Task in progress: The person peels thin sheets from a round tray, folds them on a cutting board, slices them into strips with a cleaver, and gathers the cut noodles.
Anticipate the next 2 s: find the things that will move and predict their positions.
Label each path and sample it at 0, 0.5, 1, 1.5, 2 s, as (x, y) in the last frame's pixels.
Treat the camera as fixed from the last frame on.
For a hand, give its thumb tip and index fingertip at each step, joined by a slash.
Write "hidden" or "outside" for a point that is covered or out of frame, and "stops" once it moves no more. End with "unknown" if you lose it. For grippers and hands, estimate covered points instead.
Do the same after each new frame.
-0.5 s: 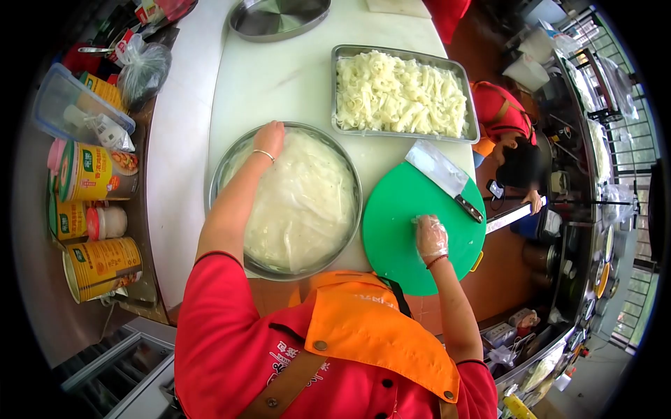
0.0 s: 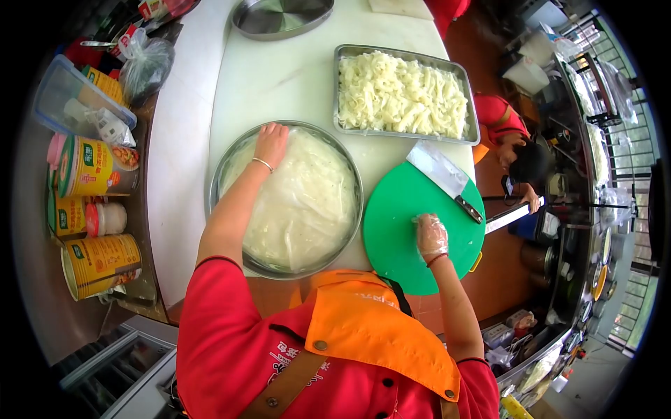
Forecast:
left hand: (283, 137)/(284, 133) (287, 148)/(288, 145) (293, 177)/(293, 175) (281, 162)/(278, 158) (296, 131)/(290, 128)
right hand: (421, 223)/(421, 221) (419, 223)/(420, 221) (340, 197)/(339, 186) (306, 171)/(304, 168) (300, 173)/(299, 172)

